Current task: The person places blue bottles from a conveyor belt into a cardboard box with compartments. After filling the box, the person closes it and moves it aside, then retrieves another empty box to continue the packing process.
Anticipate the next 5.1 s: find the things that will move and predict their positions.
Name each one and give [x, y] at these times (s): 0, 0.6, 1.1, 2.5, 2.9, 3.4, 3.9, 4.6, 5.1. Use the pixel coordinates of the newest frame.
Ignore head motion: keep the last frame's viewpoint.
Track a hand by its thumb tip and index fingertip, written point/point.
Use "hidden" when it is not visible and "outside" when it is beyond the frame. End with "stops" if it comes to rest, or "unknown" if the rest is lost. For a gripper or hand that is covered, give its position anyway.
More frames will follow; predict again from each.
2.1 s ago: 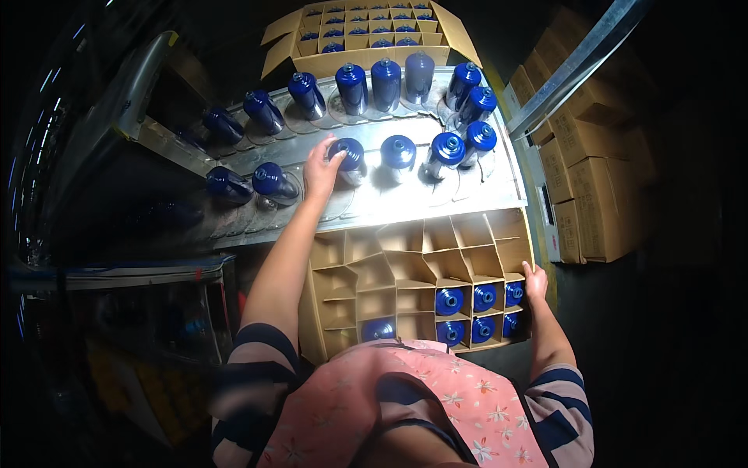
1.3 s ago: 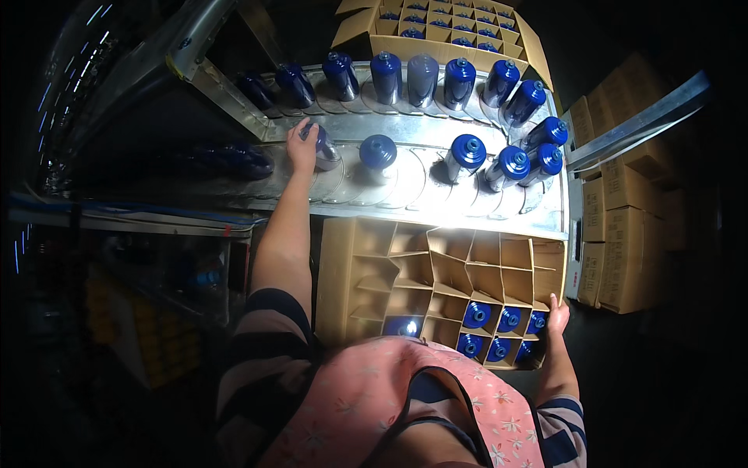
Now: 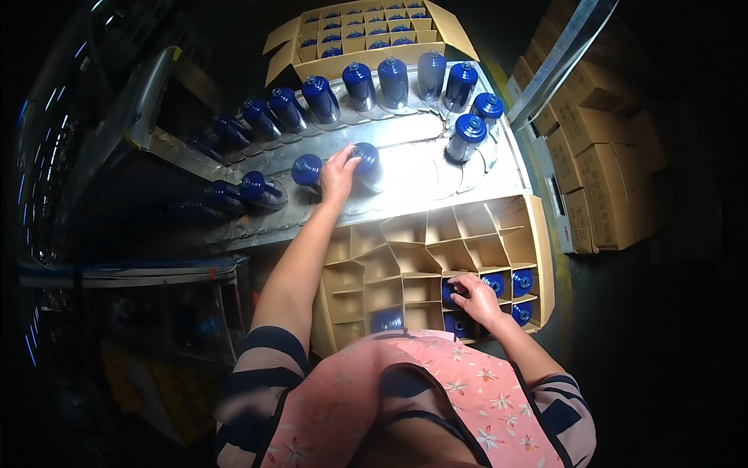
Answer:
cardboard box with dividers: [430, 278] [424, 278] [425, 266] [420, 267] [432, 259] [434, 260] [438, 260] [426, 277] [417, 277]
blue bottle: [453, 290] [451, 292] [495, 146] [266, 388] stops
blue bottle: [457, 324] [457, 324] [457, 324] [457, 324] [457, 324] hidden hidden [388, 341] [277, 205]
blue bottle: [366, 164] [480, 117] [480, 117] hidden hidden hidden hidden hidden hidden
left hand: [357, 161]/[352, 149] [312, 240]/[306, 226] [335, 284]/[311, 275] [403, 356]/[413, 349] [421, 363]/[430, 357] [451, 375]/[460, 364] [459, 360]/[467, 354] [372, 327]/[376, 304] [274, 187]/[268, 174]
right hand: [454, 298]/[451, 281] [453, 298]/[454, 287] [498, 146]/[502, 138] [533, 289]/[536, 284] [541, 274]/[547, 274] [539, 279]/[545, 280] [539, 280]/[544, 283] [527, 267]/[532, 270] [523, 255]/[527, 260]

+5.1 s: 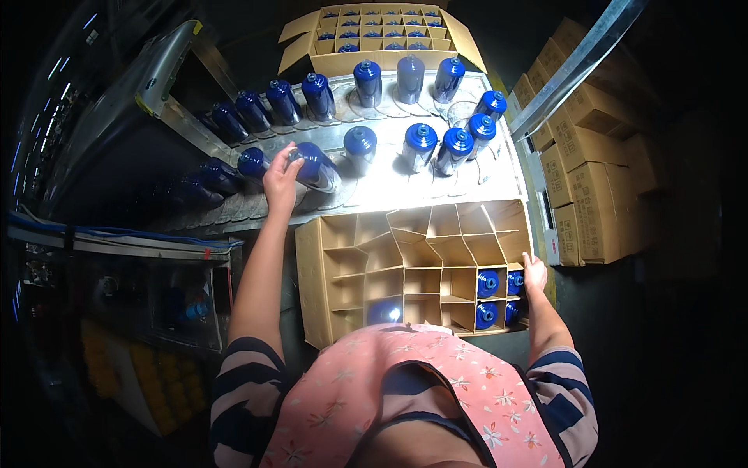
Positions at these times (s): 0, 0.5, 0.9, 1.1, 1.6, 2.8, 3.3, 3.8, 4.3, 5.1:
cardboard box with dividers: [418, 271] [417, 262] [424, 269] [424, 270] [416, 262] [439, 268] [438, 274] [442, 269] [429, 283] [426, 268]
blue bottle: [314, 168] [329, 109] stops
blue bottle: [257, 166] [336, 139] [352, 130] [350, 125] [428, 85] stops
left hand: [301, 159]/[295, 147] [333, 145]/[325, 131] [366, 137]/[362, 125] [366, 136]/[360, 121] [284, 145]/[273, 135] [348, 286]/[318, 276] [339, 279]/[328, 273] [339, 264]/[331, 262] [328, 267]/[312, 252] [363, 167]/[357, 144]
right hand: [526, 253]/[529, 259] [521, 239]/[524, 245] [524, 246]/[529, 251] [525, 249]/[531, 254] [524, 243]/[528, 248] [538, 267]/[542, 272] [539, 266]/[543, 273] [539, 266]/[542, 273] [529, 268]/[532, 272] [527, 253]/[530, 257]

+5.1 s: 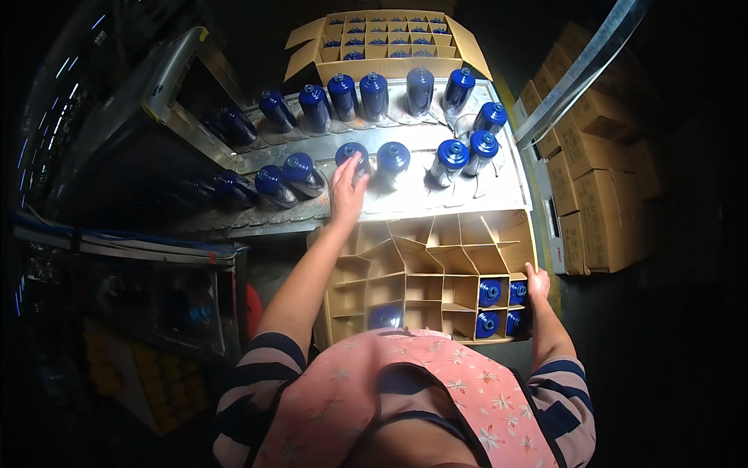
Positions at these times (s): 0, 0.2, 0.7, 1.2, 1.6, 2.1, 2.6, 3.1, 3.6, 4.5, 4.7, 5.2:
cardboard box with dividers: [427, 278] [427, 278] [422, 267] [418, 263] [420, 260] [431, 265] [431, 276] [431, 275] [431, 279] [427, 282] [428, 289] [431, 283]
blue bottle: [314, 106] [314, 106] [288, 100] [263, 89] hidden hidden hidden hidden hidden hidden hidden hidden
blue bottle: hidden hidden hidden [333, 168] [388, 153] [441, 154] [427, 161] [450, 146] [450, 146] hidden hidden hidden
left hand: [365, 179]/[358, 156] [336, 109]/[327, 94] [287, 92]/[276, 84] [264, 81]/[258, 73] [383, 143]/[396, 130] [442, 151]/[449, 140] [428, 162]/[430, 150] [382, 141]/[376, 123] [362, 153]/[356, 142] [355, 310]/[327, 293] [362, 319]/[332, 303] [346, 307]/[337, 296]
right hand: [528, 265]/[531, 269] [530, 263]/[532, 268] [525, 249]/[528, 255] [521, 247]/[525, 253] [524, 250]/[527, 256] [528, 254]/[531, 260] [528, 263]/[531, 269] [532, 255]/[534, 261] [529, 260]/[534, 266] [540, 284]/[545, 288] [541, 290]/[545, 293] [542, 284]/[549, 287]

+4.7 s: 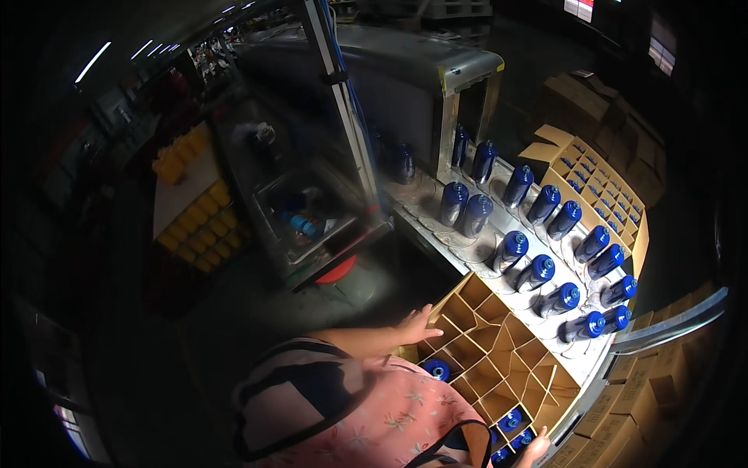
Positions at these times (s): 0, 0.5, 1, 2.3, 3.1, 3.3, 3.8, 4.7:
cardboard box with dividers: [493, 357] [498, 356] [501, 354] [492, 360] [502, 359] [507, 357] [486, 360] [513, 352]
blue bottle: hidden hidden hidden [481, 207] [560, 277] [570, 279] [578, 284] [578, 284]
left hand: [440, 333]/[430, 305] [436, 316]/[435, 305] [434, 316]/[433, 304] [438, 304]/[437, 293] [567, 275]/[573, 263] [573, 277]/[577, 271] [540, 267]/[547, 255] [564, 265]/[567, 257]
right hand: [546, 426]/[541, 435] [550, 423]/[547, 433] [550, 422]/[546, 432] [552, 407]/[548, 415] [557, 403]/[552, 409] [559, 402]/[555, 408] [552, 405]/[548, 412] [527, 403]/[539, 396]

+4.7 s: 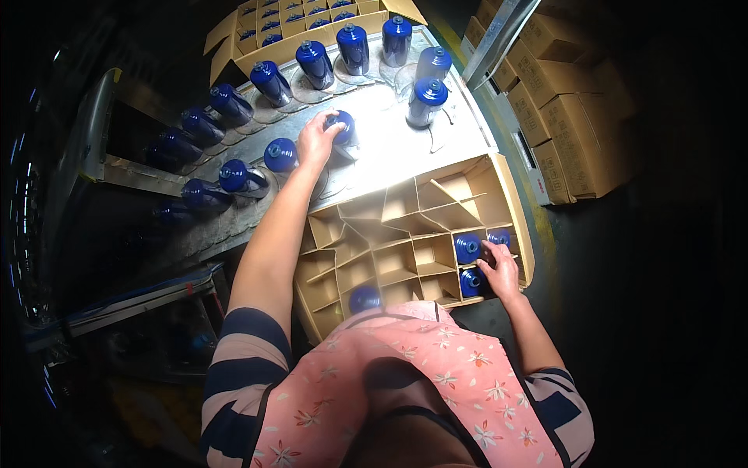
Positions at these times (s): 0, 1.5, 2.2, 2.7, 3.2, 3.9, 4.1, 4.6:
cardboard box with dividers: [409, 246] [398, 231] [399, 252] [405, 251] [405, 251] [405, 251] [402, 241] [392, 249]
blue bottle: [469, 248] [418, 46] [230, 112] [230, 112] [230, 112] [230, 112] [230, 112] hidden
blue bottle: [499, 240] [499, 240] [500, 246] [498, 249] [504, 243] [501, 197] [377, 133] [219, 235]
blue bottle: hidden hidden hidden [213, 209] [299, 144] [383, 104] stops
left hand: [343, 126]/[336, 114] [301, 278]/[291, 272] [305, 287]/[295, 280] [253, 209]/[238, 196] [296, 145]/[287, 135] [275, 216]/[266, 203] [292, 264]/[272, 251] [304, 296]/[281, 283]
right hand: [480, 262]/[484, 243] [448, 71]/[451, 62] [500, 252]/[510, 239] [497, 254]/[502, 240] [505, 245]/[510, 234] [531, 199]/[534, 188] [453, 141]/[454, 130] [406, 122]/[410, 109]

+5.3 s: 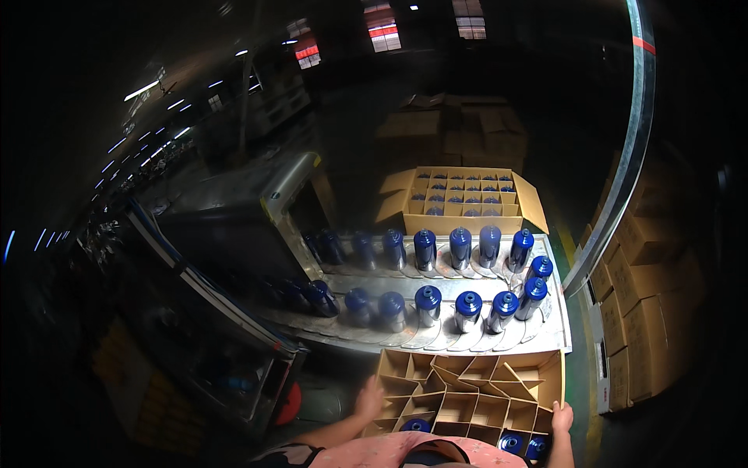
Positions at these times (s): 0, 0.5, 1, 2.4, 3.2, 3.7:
left hand: [382, 392]/[371, 377] [378, 396]/[368, 382] [377, 397]/[371, 391] stops

